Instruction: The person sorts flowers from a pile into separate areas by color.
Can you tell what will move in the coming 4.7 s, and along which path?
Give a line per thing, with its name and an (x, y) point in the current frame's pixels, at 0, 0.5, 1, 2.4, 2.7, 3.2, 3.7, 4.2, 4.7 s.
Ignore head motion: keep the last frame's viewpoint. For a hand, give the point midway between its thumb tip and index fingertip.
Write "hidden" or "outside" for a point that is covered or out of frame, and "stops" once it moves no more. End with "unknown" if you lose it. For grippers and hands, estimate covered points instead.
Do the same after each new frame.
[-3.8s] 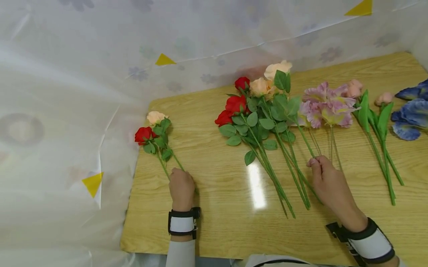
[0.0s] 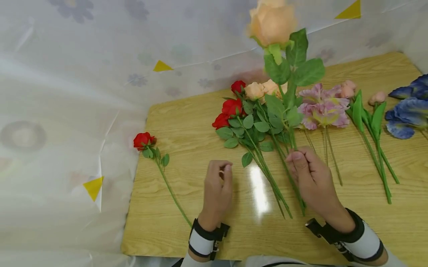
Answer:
peach rose: (289, 115) (295, 119) (289, 121) (279, 129) (279, 129) (279, 129) hidden hidden hidden
red rose: (162, 171) (162, 171) (162, 171) (158, 158) (155, 146) (201, 132) (248, 132) (255, 131) (262, 128)
left hand: (232, 166) (179, 174) (175, 178) (166, 178) (169, 174) (216, 167) (251, 174) (264, 170) (243, 164)
right hand: (294, 159) (302, 156) (299, 154) (294, 158) (293, 156) (273, 157) (252, 164) (256, 162) (271, 153)

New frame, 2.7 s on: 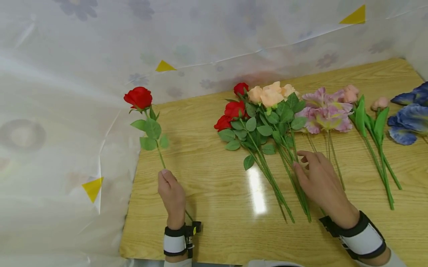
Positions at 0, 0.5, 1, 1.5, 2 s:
red rose: (158, 148) (207, 135) (257, 136) (264, 135) (270, 132)
left hand: (171, 176) (219, 169) (256, 177) (269, 174) (247, 168)
right hand: (297, 159) (278, 161) (257, 168) (261, 166) (276, 157)

